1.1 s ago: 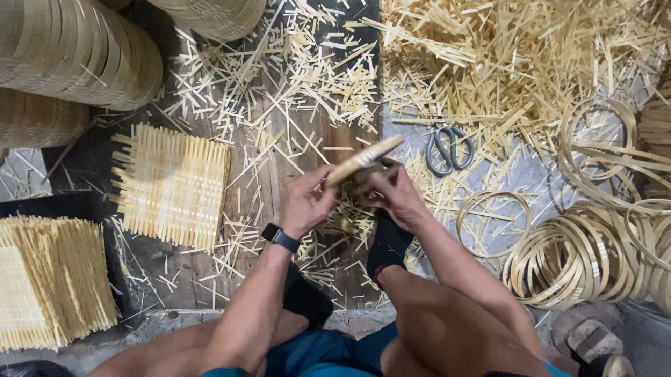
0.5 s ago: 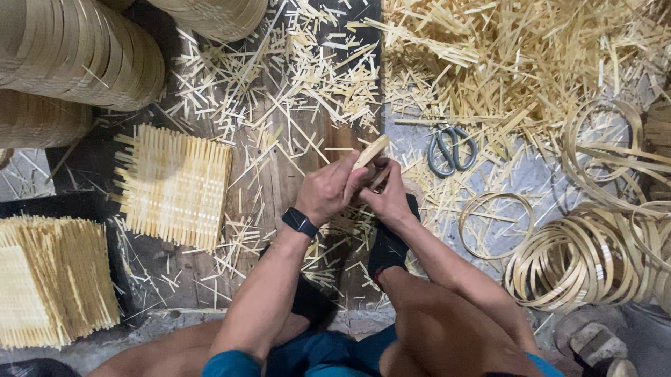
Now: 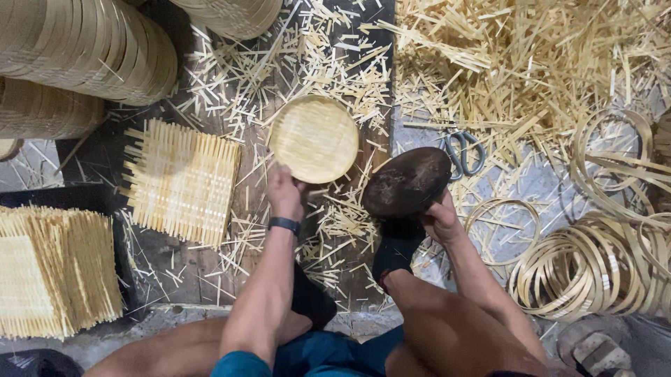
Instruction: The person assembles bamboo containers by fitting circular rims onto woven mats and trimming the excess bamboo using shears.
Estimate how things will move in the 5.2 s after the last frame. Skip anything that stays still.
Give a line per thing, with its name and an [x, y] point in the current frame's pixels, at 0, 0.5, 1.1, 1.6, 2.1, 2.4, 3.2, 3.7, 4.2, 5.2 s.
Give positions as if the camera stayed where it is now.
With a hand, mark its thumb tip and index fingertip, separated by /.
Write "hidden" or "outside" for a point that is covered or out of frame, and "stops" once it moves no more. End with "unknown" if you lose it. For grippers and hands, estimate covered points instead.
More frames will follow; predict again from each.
round woven bamboo tray: [315, 139] [338, 138] outside outside outside outside hidden hidden hidden hidden
dark round mold: [407, 182] [390, 190] [385, 184] [387, 183] [357, 151] [348, 146] hidden hidden hidden hidden
square woven bamboo mat: [183, 182] [183, 182] [183, 182] [183, 182] [178, 162] [178, 168] [350, 152] [349, 154] [367, 144] [384, 150]
thin bamboo rim ring: [502, 231] [502, 231] [502, 231] [502, 231] [502, 231] [502, 231] [502, 231] [502, 231] [521, 234] [497, 262]
left hand: [279, 165]/[282, 158] [310, 170]/[337, 161] outside outside [239, 189]/[192, 160] [215, 196]/[205, 180] [335, 199]/[343, 190] [308, 163]/[302, 161] [357, 195]/[377, 156] [435, 159]/[426, 180]
right hand: [423, 206]/[417, 178] [415, 201]/[401, 186] [407, 195]/[398, 184] [408, 191]/[401, 177] [397, 158]/[383, 162] [386, 167]/[379, 176] [408, 147]/[400, 146] [387, 163]/[389, 153] [507, 193]/[516, 192] [457, 186]/[468, 174]

